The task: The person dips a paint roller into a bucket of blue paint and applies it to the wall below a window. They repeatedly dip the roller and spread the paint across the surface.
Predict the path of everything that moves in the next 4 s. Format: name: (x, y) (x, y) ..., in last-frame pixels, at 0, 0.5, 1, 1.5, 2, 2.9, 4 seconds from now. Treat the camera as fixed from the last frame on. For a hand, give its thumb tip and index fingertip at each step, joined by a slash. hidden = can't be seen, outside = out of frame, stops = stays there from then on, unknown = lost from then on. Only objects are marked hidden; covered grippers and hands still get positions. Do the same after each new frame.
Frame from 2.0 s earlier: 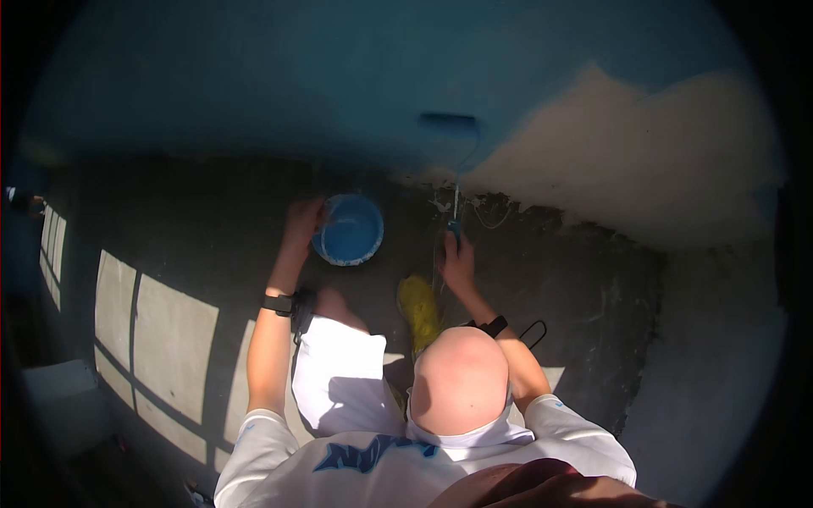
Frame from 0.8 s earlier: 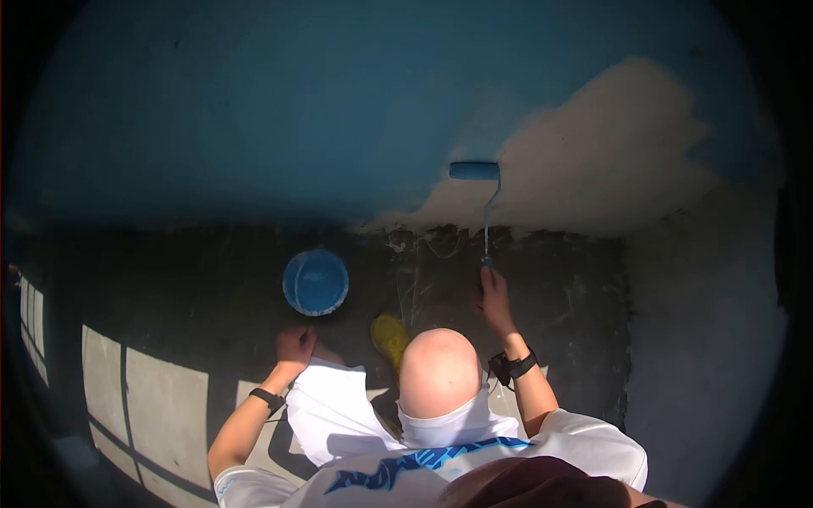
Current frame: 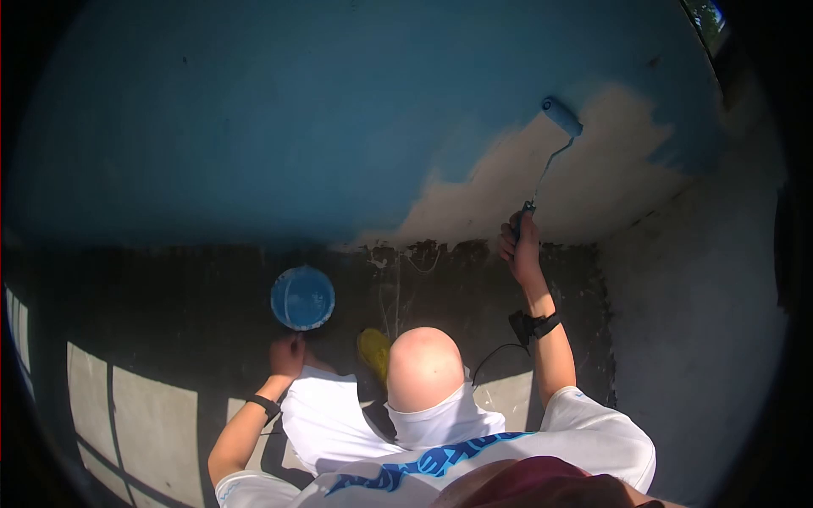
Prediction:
small blue paint roller: (556, 152) (485, 214) (528, 144) (474, 213) (501, 144) (380, 275) (328, 310)
right hand: (532, 210)/(519, 228) (487, 269)/(478, 289) (510, 210)/(493, 226) (477, 269)/(468, 289) (486, 214)/(475, 235) (410, 301)/(414, 320) (343, 317)/(350, 324)

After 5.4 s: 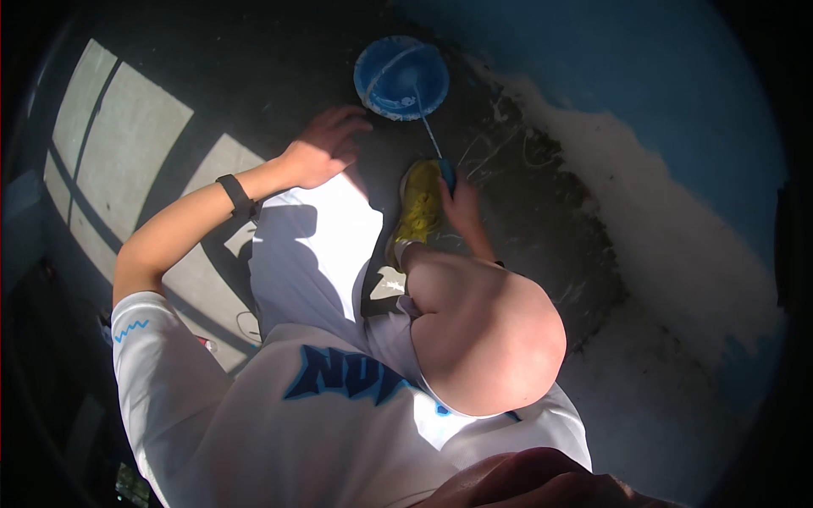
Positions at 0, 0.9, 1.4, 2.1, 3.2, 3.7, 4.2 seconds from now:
small blue paint roller: (423, 117) (486, 107) (496, 106) (480, 113) (459, 110) (453, 113) (444, 119)
left hand: (353, 152)/(367, 129) (348, 149)/(357, 135) (349, 150)/(361, 126) (349, 151)/(360, 126) (357, 149)/(357, 145) stops
right hand: (444, 178)/(451, 176) (481, 188)/(491, 193) (481, 188)/(488, 196) (471, 189)/(477, 200) (451, 187)/(458, 193) stops

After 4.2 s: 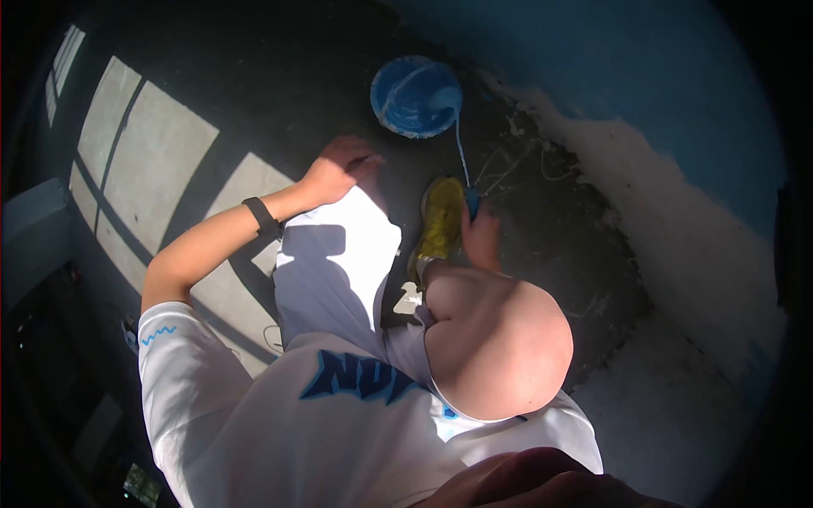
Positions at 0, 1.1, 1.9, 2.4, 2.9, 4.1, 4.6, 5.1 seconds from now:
small blue paint roller: (457, 136) (462, 134) (456, 136) (461, 129) (686, 157) (715, 296) hidden (742, 295)
left hand: (373, 160)/(378, 159) (373, 159)/(377, 158) (371, 160)/(376, 159) (370, 158)/(374, 159) (375, 156)/(376, 155) (326, 136)/(336, 116) (336, 142)/(364, 116) (356, 143)/(370, 115)
right hand: (468, 203)/(474, 208) (465, 203)/(472, 209) (475, 199)/(471, 216) (489, 209)/(486, 230) (658, 253)/(646, 265) (673, 312)/(656, 315) (736, 390)/(723, 386) (697, 317)/(678, 321)

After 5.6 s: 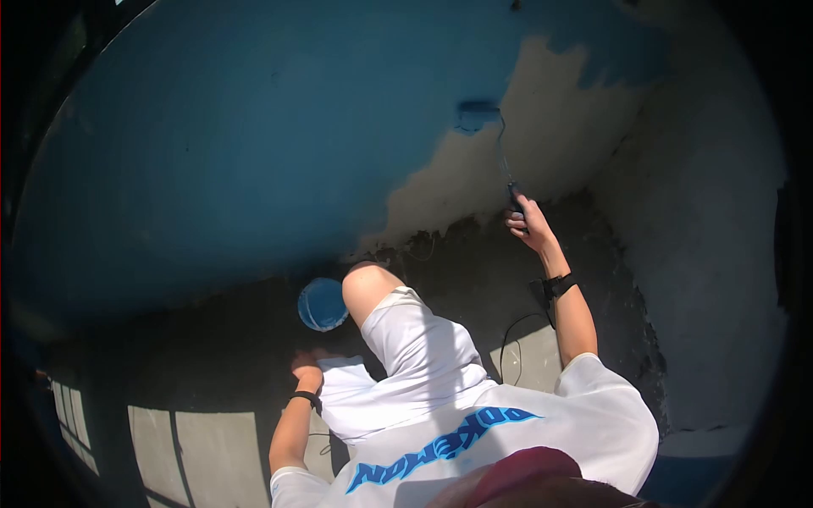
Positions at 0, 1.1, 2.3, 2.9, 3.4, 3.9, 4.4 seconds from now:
small blue paint roller: (500, 142) (535, 117) (535, 76) (476, 131) (469, 147) (452, 119) (432, 150)
right hand: (519, 188)/(522, 206) (550, 165)/(554, 182) (544, 120)/(542, 140) (478, 183)/(480, 195) (474, 197)/(475, 212) (457, 173)/(457, 187) (448, 206)/(448, 222)

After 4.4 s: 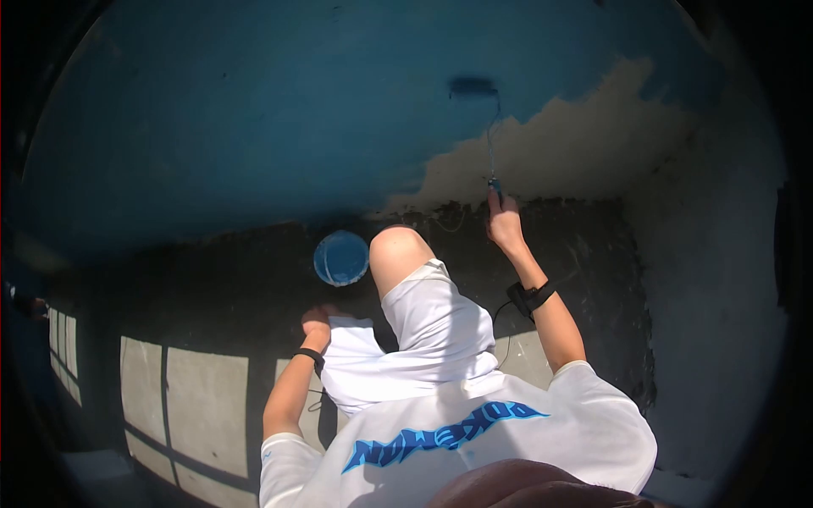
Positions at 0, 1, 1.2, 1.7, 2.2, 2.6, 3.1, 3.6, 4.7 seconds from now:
small blue paint roller: (490, 130) (537, 121) (625, 55) (615, 54) (531, 151) (527, 166) (526, 120) (508, 171) (476, 172)
left hand: (323, 325)/(324, 318) (323, 321)/(324, 318) (324, 322)/(325, 314) (325, 319)/(327, 314) (324, 318)/(326, 315) (323, 316)/(325, 316) (320, 311)/(316, 304) (320, 310)/(304, 291) (322, 313)/(307, 288)
right hand: (494, 188)/(490, 204) (543, 174)/(539, 192) (620, 109)/(611, 128) (607, 93)/(607, 116) (528, 196)/(525, 203) (530, 207)/(524, 219) (527, 167)/(524, 180) (510, 214)/(507, 219) (479, 215)/(480, 222)

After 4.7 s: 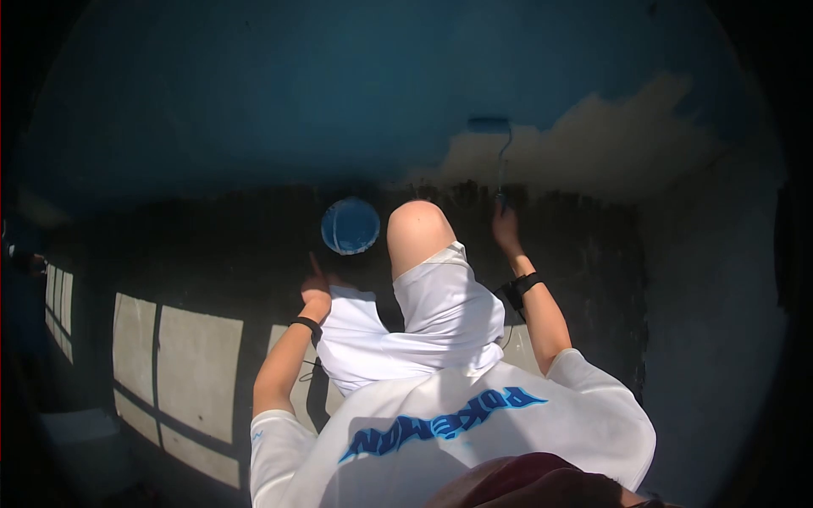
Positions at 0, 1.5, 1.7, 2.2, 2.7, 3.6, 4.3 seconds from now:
small blue paint roller: (500, 155) (504, 136) (473, 98) (477, 180) (462, 109) (486, 168) (439, 182)
right hand: (499, 199)/(498, 207) (504, 183)/(501, 194) (482, 156)/(483, 164) (477, 211)/(480, 220) (474, 169)/(477, 176) (494, 207)/(495, 220) (466, 195)/(466, 192)

